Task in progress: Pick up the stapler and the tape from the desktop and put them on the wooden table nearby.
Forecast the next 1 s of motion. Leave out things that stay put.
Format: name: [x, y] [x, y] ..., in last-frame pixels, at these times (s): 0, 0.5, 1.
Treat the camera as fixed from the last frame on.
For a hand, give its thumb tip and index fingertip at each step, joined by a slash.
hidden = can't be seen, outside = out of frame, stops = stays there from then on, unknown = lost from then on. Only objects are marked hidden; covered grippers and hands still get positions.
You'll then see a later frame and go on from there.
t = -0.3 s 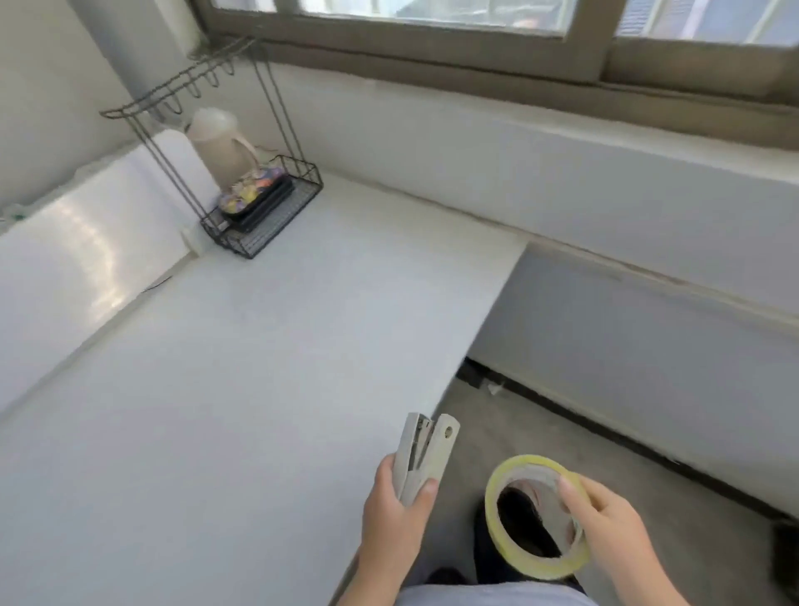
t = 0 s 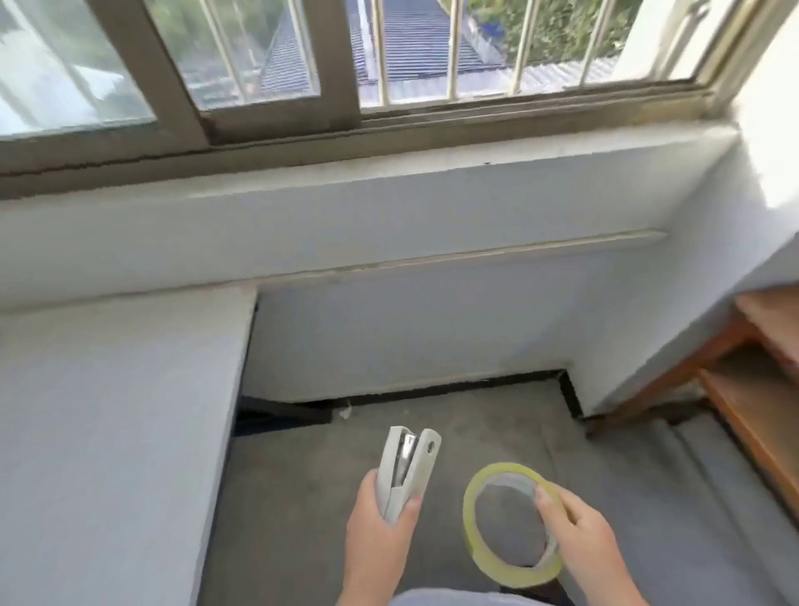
white stapler: [406, 472] [779, 438] outside
yellowish tape roll: [516, 525] outside outside
left hand: [413, 491]/[393, 468] [787, 462]/[780, 436] outside
right hand: [530, 495]/[521, 493] outside outside

